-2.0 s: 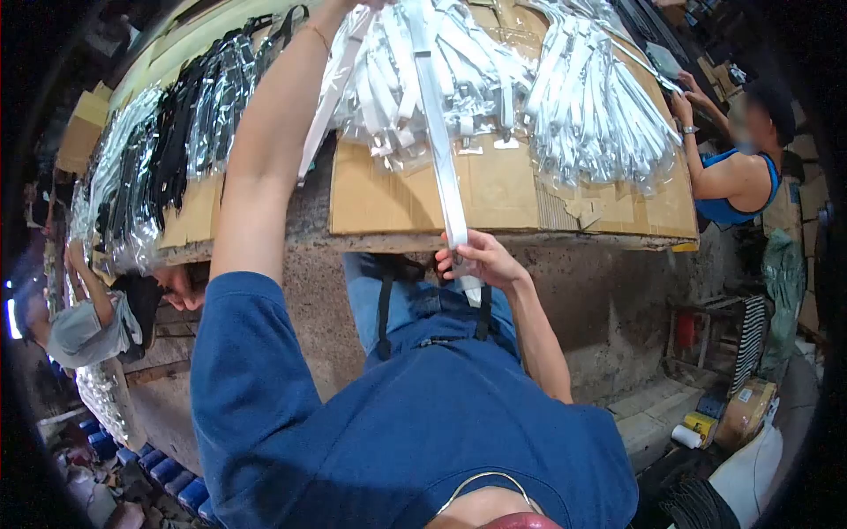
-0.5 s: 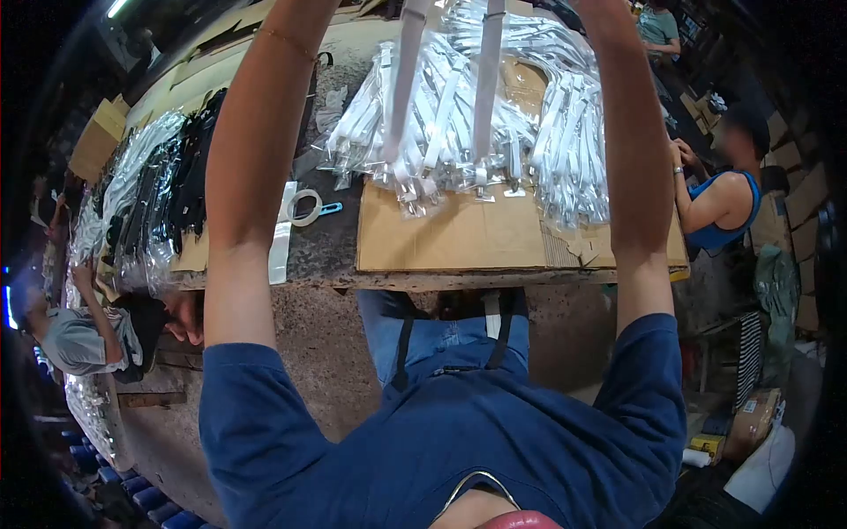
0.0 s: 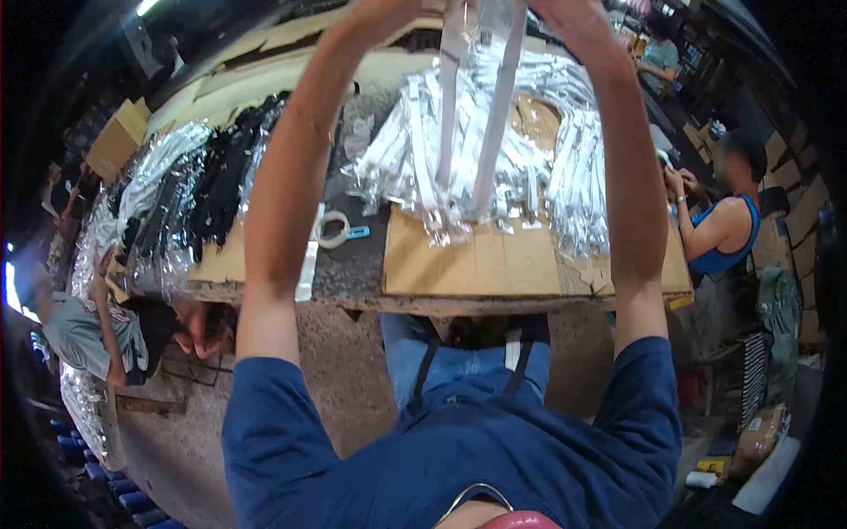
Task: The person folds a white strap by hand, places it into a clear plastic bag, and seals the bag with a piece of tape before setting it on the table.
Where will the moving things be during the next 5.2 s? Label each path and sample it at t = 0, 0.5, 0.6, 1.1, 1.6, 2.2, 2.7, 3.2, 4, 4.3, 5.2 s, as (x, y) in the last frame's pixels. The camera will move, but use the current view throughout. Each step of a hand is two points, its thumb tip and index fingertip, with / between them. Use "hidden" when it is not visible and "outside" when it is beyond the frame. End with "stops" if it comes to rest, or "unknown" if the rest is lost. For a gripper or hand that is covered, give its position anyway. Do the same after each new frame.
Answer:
white strap in clear plastic bag: hidden (536, 95) (570, 140) (436, 158) (414, 183) stops
roll of clear tape: (331, 229) (331, 229) (331, 229) (331, 229) (331, 229) (331, 229) (331, 229) (331, 229) (331, 229) (331, 224) (382, 276)

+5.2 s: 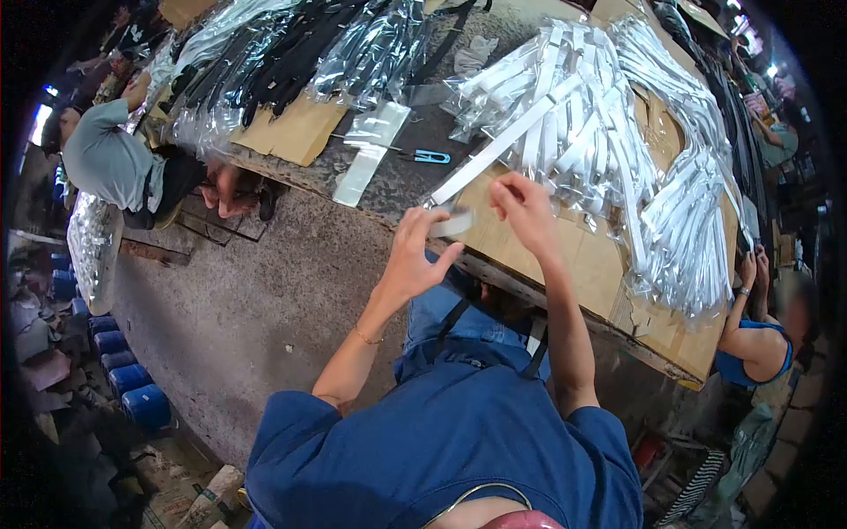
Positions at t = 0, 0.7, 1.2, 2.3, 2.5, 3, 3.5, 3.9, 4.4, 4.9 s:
roll of clear tape: (450, 224) (456, 263) (471, 275) (485, 295) (492, 299) (495, 291) (499, 303) (503, 305) (505, 302) (498, 292)
left hand: (451, 239)/(444, 222) (435, 232)/(449, 235) (450, 237)/(464, 244) (475, 248)/(494, 265) (480, 251)/(496, 265) (496, 274)/(490, 263) (516, 312)/(504, 277) (520, 315)/(509, 279) (522, 311)/(513, 280) (507, 275)/(500, 261)
right hand: (493, 186)/(493, 189) (480, 257)/(468, 248) (486, 262)/(479, 250) (517, 277)/(509, 262) (522, 292)/(515, 276) (529, 298)/(525, 284) (523, 317)/(520, 306) (532, 318)/(524, 304) (530, 318)/(522, 300) (530, 305)/(532, 289)

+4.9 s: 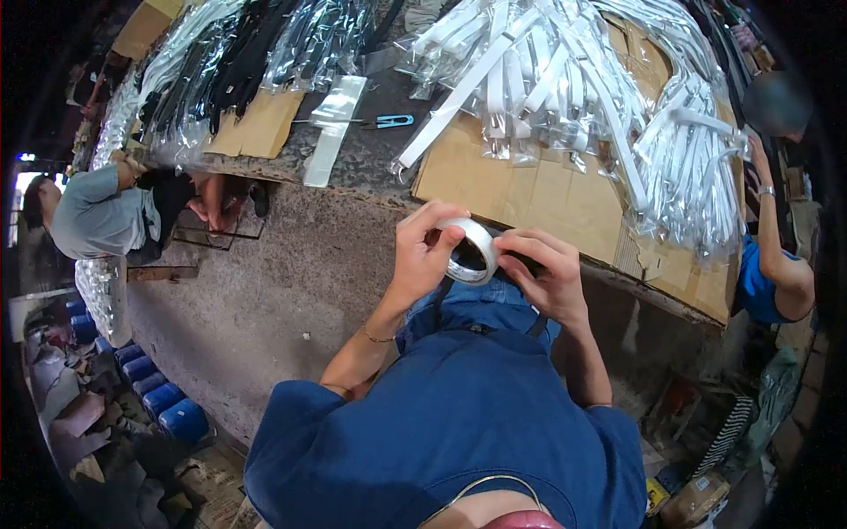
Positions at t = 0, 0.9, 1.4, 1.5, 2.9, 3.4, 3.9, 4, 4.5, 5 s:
roll of clear tape: (467, 250) (481, 256) (492, 261) (493, 262) (504, 261) (503, 264) (509, 266) stops
left hand: (468, 230)/(463, 216) (482, 212)/(491, 224) (492, 212)/(502, 238) (491, 211)/(501, 238) (503, 210)/(518, 239) (501, 210)/(515, 241) (490, 217)/(510, 222) (502, 230)/(512, 221) (515, 256)/(509, 229) (519, 248)/(514, 224)
right hand: (502, 261)/(500, 242) (518, 250)/(520, 244) (529, 229)/(525, 225) (535, 218)/(532, 213) (544, 207)/(540, 211) (537, 242)/(530, 233) (545, 276)/(527, 259) (550, 274)/(519, 261) (542, 278)/(530, 275) (541, 292)/(524, 265)

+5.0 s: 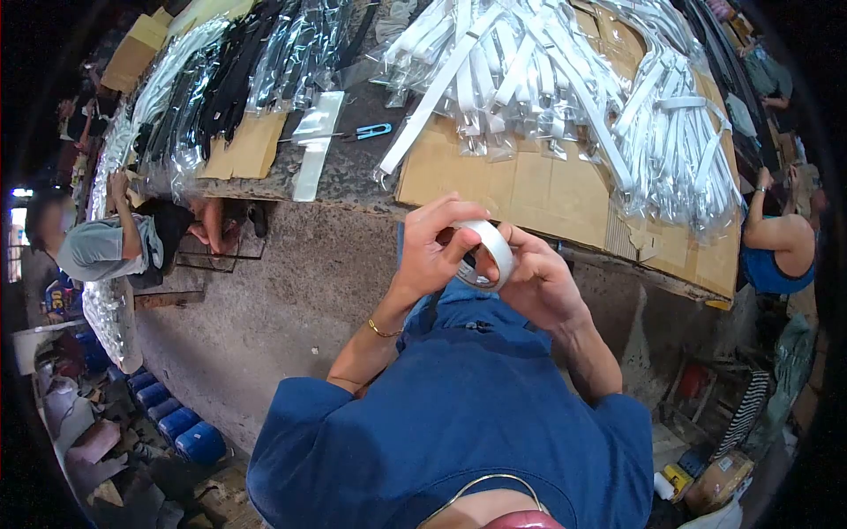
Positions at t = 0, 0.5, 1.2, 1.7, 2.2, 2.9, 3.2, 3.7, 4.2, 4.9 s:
left hand: (483, 234)/(481, 213) (455, 210)/(467, 204) (473, 219)/(478, 209) (476, 204)/(490, 214) (478, 200)/(492, 210) (479, 216)/(482, 205) (495, 233)/(488, 213) (495, 238)/(487, 213) (490, 239)/(486, 213) (470, 214)/(477, 207)
right hand: (515, 276)/(494, 251) (503, 254)/(504, 232) (514, 251)/(517, 242) (531, 245)/(532, 236) (522, 241)/(524, 231) (525, 227)/(507, 230) (519, 246)/(499, 252) (521, 250)/(501, 255) (523, 263)/(486, 253) (517, 245)/(521, 239)

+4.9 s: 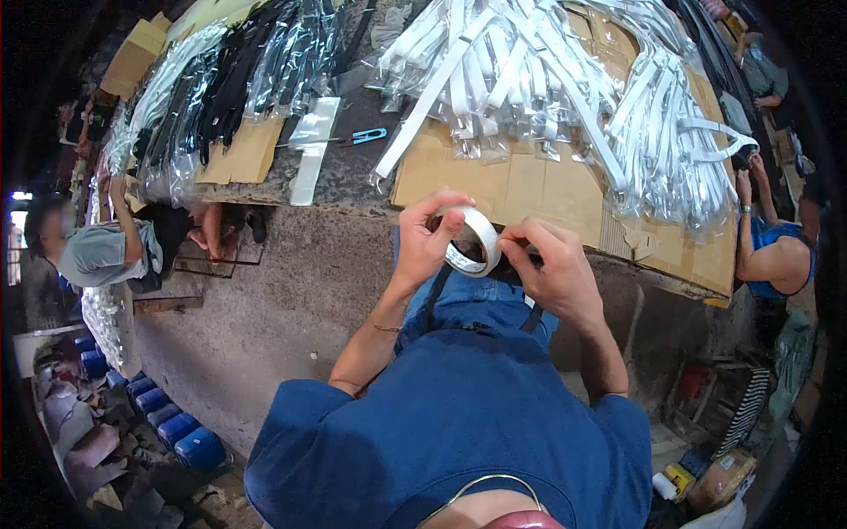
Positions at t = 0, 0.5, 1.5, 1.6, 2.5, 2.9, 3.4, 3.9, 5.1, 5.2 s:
roll of clear tape: (470, 241) (480, 248) (484, 254) (487, 255) (481, 246) (485, 250) (499, 263) (513, 256) (466, 261) (463, 261)
left hand: (462, 214)/(469, 207) (470, 209)/(484, 212) (495, 252)/(489, 223) (496, 251)/(491, 223) (468, 201)/(487, 210) (478, 204)/(493, 220) (496, 217)/(510, 239) (523, 271)/(519, 219) (479, 258)/(481, 228) (478, 259)/(481, 233)
right hand: (508, 243)/(512, 238) (513, 240)/(520, 241) (519, 269)/(506, 261) (519, 271)/(506, 262) (516, 249)/(517, 238) (518, 248)/(523, 240) (526, 235)/(529, 238) (526, 221)/(526, 229) (496, 193)/(499, 191) (493, 192)/(498, 189)

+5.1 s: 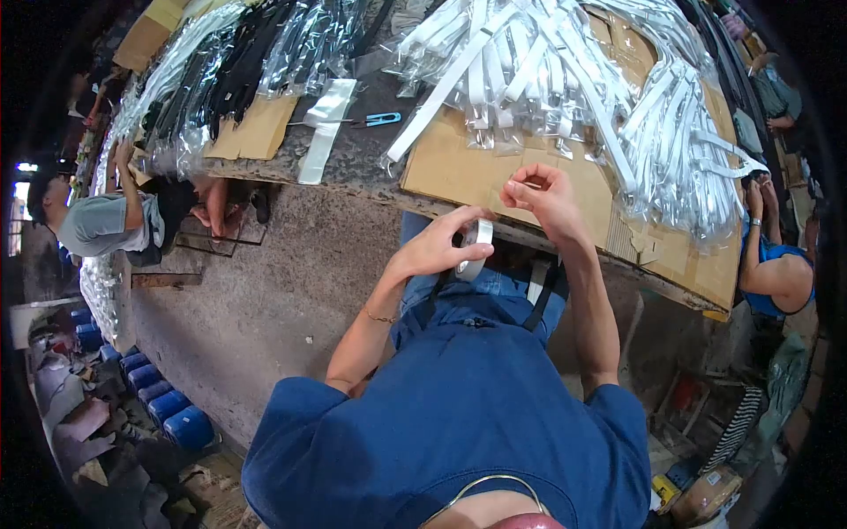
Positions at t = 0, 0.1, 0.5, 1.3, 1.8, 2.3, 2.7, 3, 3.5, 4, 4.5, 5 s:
roll of clear tape: (474, 249) (471, 248) (471, 247) (397, 189) (514, 279) hidden hidden hidden hidden hidden hidden hidden
small piece of clear tape: hidden hidden hidden hidden hidden hidden hidden hidden hidden (583, 227) (473, 212) (419, 171)
left hand: (487, 246)/(491, 216) (486, 247)/(491, 222) (486, 245)/(487, 219) (413, 181)/(396, 191) (528, 280)/(532, 282) (552, 276)/(552, 275) (553, 276)/(553, 272) (554, 277)/(555, 276) (549, 272)/(551, 271) (531, 262)/(533, 261) (477, 218)/(477, 210) (404, 175)/(380, 180)
right hand: (509, 182)/(512, 181) (507, 181)/(512, 179) (508, 174)/(513, 173) (458, 162)/(461, 165) (560, 262)/(563, 261) (570, 254)/(576, 254) (571, 254)/(576, 254) (570, 254)/(576, 255) (570, 253)/(576, 253) (582, 250)/(595, 228) (478, 213)/(493, 171) (421, 170)/(439, 150)

